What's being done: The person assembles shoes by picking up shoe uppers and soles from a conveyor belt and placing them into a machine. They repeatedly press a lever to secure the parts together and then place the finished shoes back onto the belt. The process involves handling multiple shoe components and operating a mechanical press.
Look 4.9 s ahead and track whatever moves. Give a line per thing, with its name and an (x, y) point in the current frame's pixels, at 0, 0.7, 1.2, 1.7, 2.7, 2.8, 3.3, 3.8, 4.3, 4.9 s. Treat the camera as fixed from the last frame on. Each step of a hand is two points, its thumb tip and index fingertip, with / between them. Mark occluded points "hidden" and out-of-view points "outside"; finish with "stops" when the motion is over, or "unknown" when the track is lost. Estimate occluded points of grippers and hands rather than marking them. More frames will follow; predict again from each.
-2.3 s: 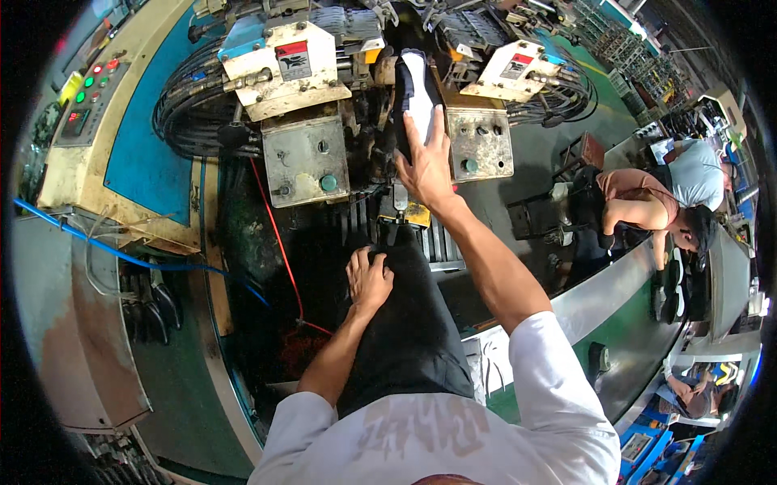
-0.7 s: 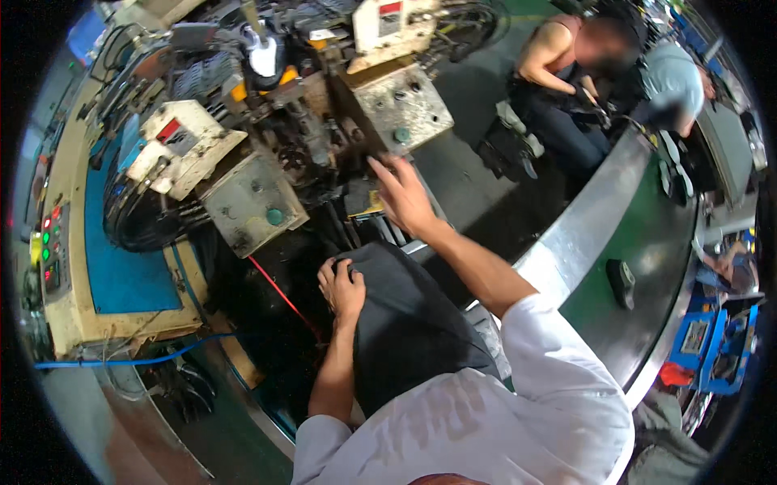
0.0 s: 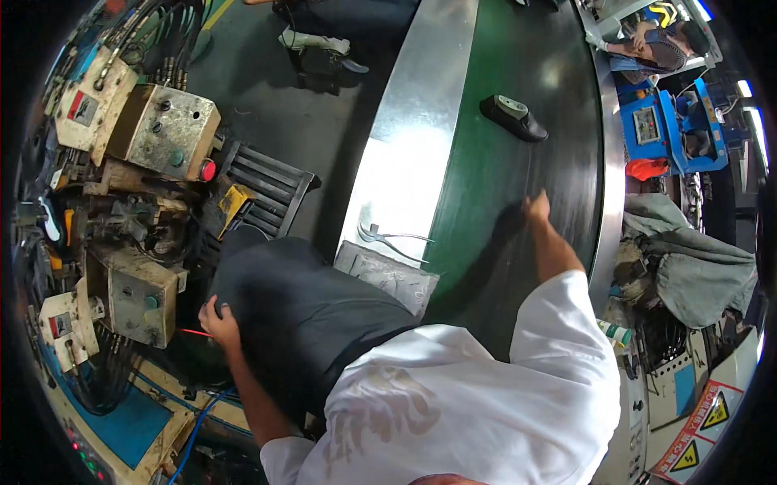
black shoe on a last with white insole: (51, 222) (51, 222) (51, 222) (51, 222) (51, 222) (51, 222) (51, 222) (51, 222) (92, 250) (218, 333)
black shoe on a last with white insole: (515, 119) (511, 141) (471, 203) (245, 336) (238, 347) (237, 345) (243, 321) (213, 280) (80, 231) (83, 236)
left hand: (222, 306)/(213, 296) (215, 327)/(214, 314) (298, 248)/(301, 230) (218, 285)/(215, 273) (270, 344)/(238, 330) (270, 342)/(236, 323) (216, 295)/(205, 279) (163, 287)/(162, 278) (87, 263)/(88, 242) (224, 334)/(217, 320)
right hand: (524, 197)/(542, 190) (503, 141)/(517, 128) (482, 196)/(478, 192) (284, 301)/(277, 273) (294, 312)/(251, 274) (289, 310)/(248, 273) (271, 322)/(255, 273) (288, 296)/(256, 280) (138, 245)/(108, 229) (125, 258)/(96, 244)

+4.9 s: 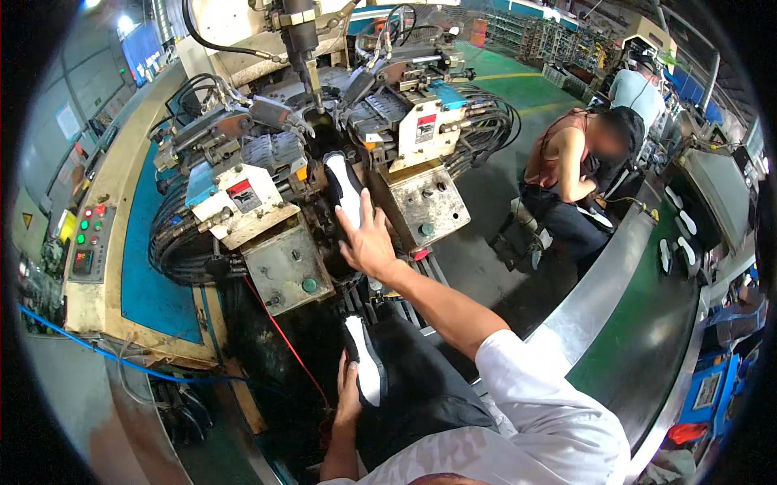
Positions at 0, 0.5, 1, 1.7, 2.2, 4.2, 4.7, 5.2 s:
black shoe on a last with white insole: (364, 360) (371, 354) (371, 352) (374, 350) (342, 374) (220, 476) stops
black shoe on a last with white insole: (345, 192) (346, 186) (344, 183) (325, 146) stops
left hand: (354, 362)/(349, 348) (361, 362)/(355, 346) (362, 360)/(355, 344) (366, 364)/(360, 351) (336, 380)/(338, 368) (380, 367)/(370, 350) (382, 372)/(370, 360) (385, 369)/(378, 362)
right hand: (346, 243)/(339, 207) (355, 246)/(342, 212) (350, 232)/(336, 201) (324, 181)/(313, 147) (347, 219)/(334, 192) (396, 351)/(400, 322) (397, 354)/(401, 323) (396, 344)/(400, 313)

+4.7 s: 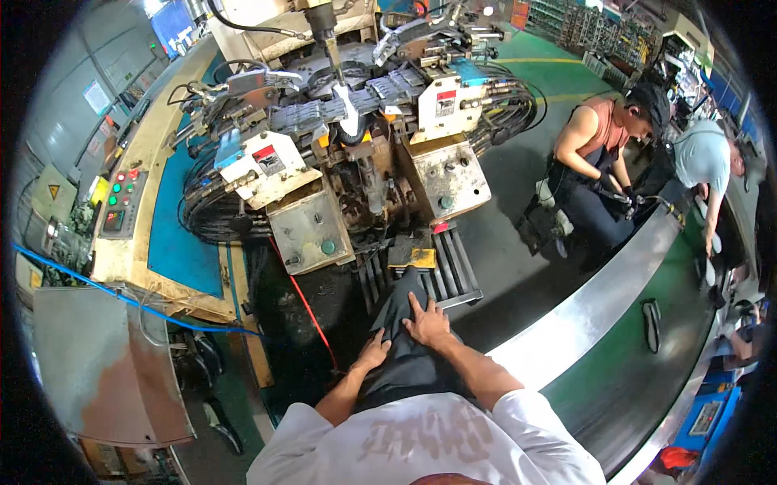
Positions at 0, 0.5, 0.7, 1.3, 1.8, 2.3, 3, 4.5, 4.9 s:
black shoe on a last with white insole: (348, 115) (348, 115) (348, 115) (348, 115) (368, 156) (349, 198) (216, 409) hidden hidden
left hand: (390, 340)/(381, 327) (393, 337)/(388, 330) (388, 335)/(385, 331) (349, 259)/(347, 251) (346, 157)/(360, 163) (338, 205)/(343, 185) (253, 411)/(227, 401) (230, 415)/(219, 406) (248, 393)/(244, 383)
right hand: (405, 323)/(413, 292) (405, 312)/(413, 282) (399, 307)/(406, 276) (402, 305)/(412, 280) (406, 302)/(417, 279) (407, 300)/(417, 277) (411, 299)/(420, 273) (414, 308)/(424, 285) (413, 314)/(423, 290)

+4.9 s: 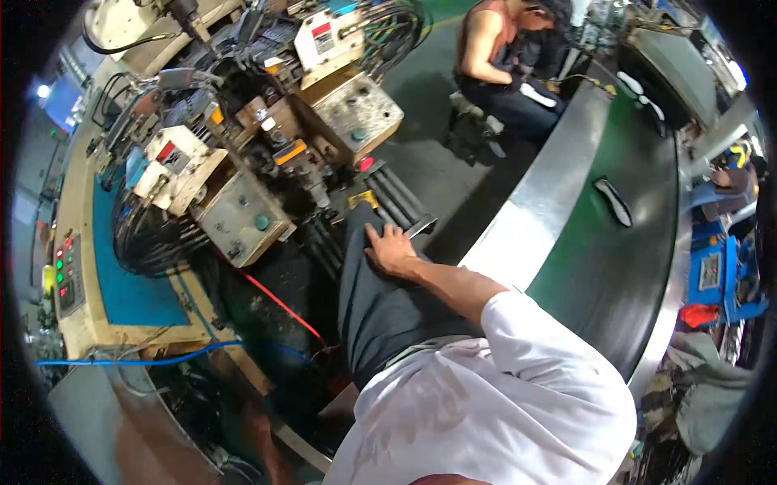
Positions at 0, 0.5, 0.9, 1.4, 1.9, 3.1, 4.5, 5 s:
left hand: (258, 406)/(250, 398) (178, 211)/(162, 200) (181, 217)/(159, 216) (180, 221)/(163, 215) (164, 218)/(150, 224) stops

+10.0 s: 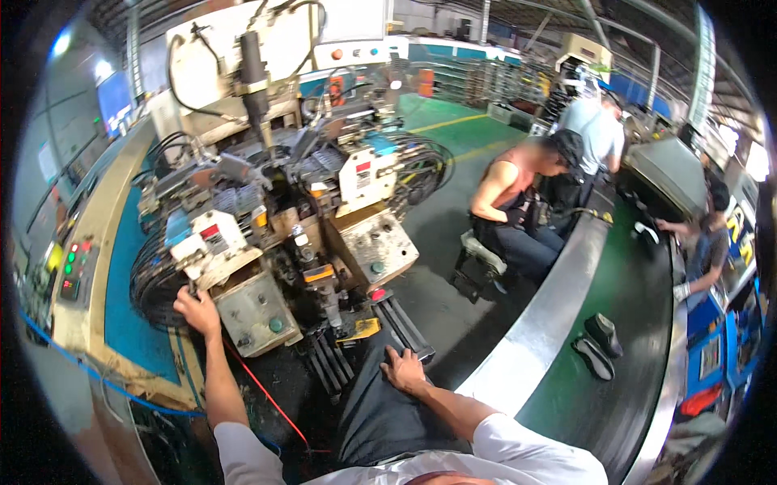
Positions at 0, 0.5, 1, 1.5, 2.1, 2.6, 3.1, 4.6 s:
left hand: (197, 291)/(184, 287) (189, 287)/(177, 285) (187, 285)/(173, 283) (186, 284)/(172, 283) (185, 283)/(172, 283) (185, 283)/(170, 283) (186, 282)/(171, 281) (187, 295)/(161, 284)
right hand: (383, 366)/(389, 346) (379, 366)/(386, 349) (378, 366)/(384, 347) (378, 366)/(385, 347) (378, 366)/(383, 347) (378, 366)/(385, 346) (379, 366)/(384, 346) (578, 388)/(594, 367)

